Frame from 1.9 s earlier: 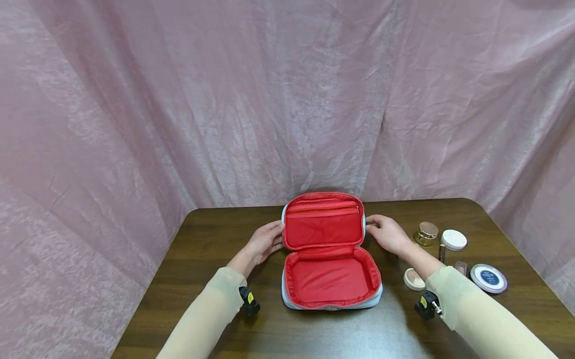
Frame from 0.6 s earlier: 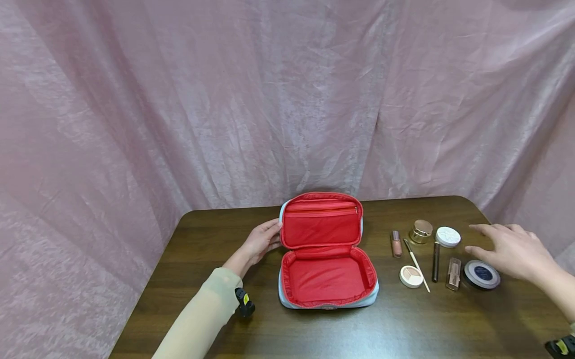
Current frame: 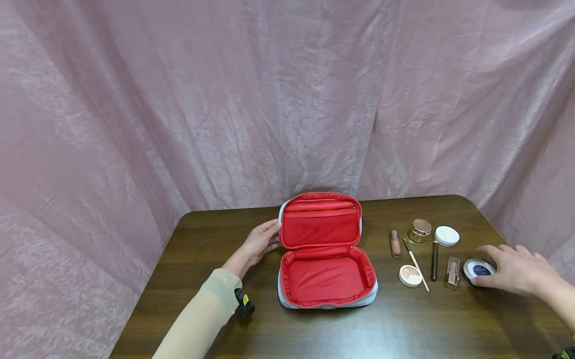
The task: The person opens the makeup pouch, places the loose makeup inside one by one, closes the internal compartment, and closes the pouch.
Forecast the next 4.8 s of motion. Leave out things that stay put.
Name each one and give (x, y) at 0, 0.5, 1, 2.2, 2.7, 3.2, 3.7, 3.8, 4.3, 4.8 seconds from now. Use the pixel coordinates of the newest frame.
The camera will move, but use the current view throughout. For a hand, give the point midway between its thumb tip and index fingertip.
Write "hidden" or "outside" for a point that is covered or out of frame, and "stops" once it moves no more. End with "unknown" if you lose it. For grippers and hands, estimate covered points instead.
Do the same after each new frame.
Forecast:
round silver compact with navy center: (480, 271) (479, 272) (478, 271) (446, 229) (399, 230) (361, 241) (346, 258) (345, 261) (344, 266) (344, 266)
right hand: (470, 263) (469, 268) (469, 271) (436, 231) (390, 233) (354, 243) (340, 260) (340, 262) (341, 267) (342, 269)

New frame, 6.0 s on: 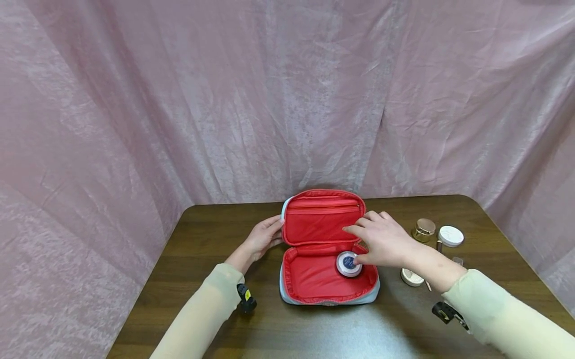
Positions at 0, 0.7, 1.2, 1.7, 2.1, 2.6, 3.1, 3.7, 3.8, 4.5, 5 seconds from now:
round white jar: (451, 236) (451, 236) (451, 236) (451, 236) (451, 236) (451, 235) (449, 234) (449, 235) (449, 235) (459, 225) (465, 219)
right hand: (346, 245) (377, 224) (411, 213) (439, 210) (445, 216) (446, 231) (442, 232) (443, 233) (444, 233) (451, 224) (456, 217)

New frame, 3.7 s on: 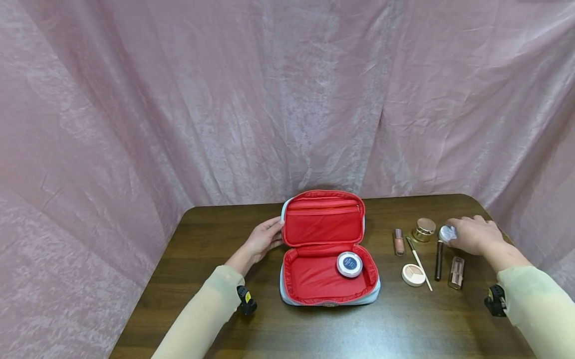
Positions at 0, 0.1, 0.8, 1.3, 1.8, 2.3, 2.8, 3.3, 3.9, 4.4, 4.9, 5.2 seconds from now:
round white jar: (448, 234) (448, 235) (458, 225) (464, 218) (456, 212) (423, 213) (390, 215) (370, 221) (345, 238) (331, 256) (325, 262) (323, 265)
right hand: (444, 233) (445, 232) (451, 223) (456, 216) (448, 211) (416, 214) (385, 214) (363, 222) (340, 239) (326, 255) (319, 262) (317, 265)

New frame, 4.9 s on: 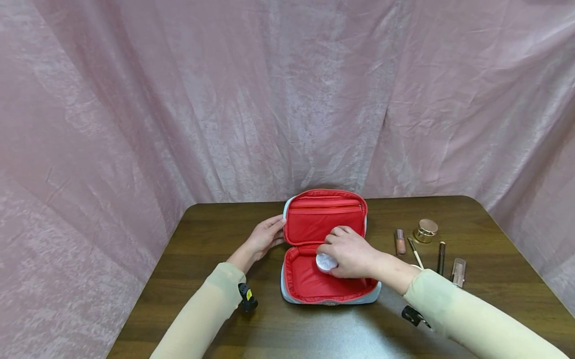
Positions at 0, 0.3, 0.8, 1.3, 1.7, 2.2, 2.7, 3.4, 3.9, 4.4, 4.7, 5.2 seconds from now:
right hand: (320, 261) (318, 264) (321, 266) (320, 267) (320, 264) (319, 250) (338, 233) (386, 216) (412, 209) (416, 210) (417, 214) (418, 224)

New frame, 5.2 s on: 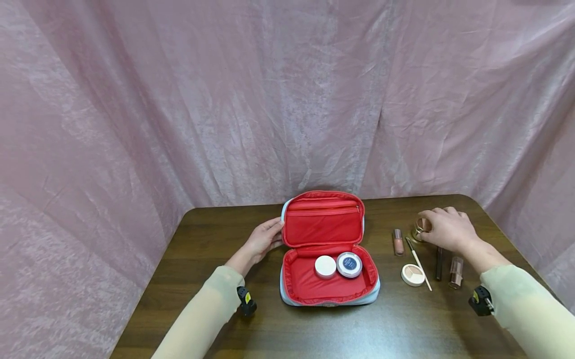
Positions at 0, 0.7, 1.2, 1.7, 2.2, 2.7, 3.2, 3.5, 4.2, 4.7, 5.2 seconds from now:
shiny gold jar: (422, 229) (422, 229) (422, 229) (422, 229) (422, 228) (426, 223) (414, 219) (395, 220) (358, 256) (351, 273) (351, 279)
right hand: (415, 224) (417, 228) (417, 230) (419, 231) (419, 230) (420, 226) (407, 222) (391, 221) (354, 256) (346, 273) (346, 279)

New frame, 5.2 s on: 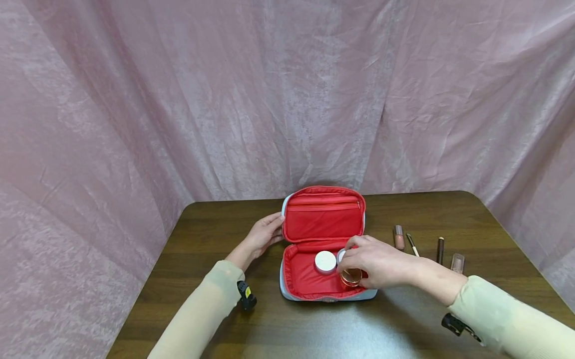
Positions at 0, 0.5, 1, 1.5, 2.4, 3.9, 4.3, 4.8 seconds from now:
small round cream powder compact: (414, 273) (414, 273) (414, 273) (414, 273) (414, 273) (414, 271) (414, 271) (412, 255)
right hand: (346, 276) (350, 276) (348, 276) (353, 252) (394, 227) (408, 272) (407, 272) (405, 254)

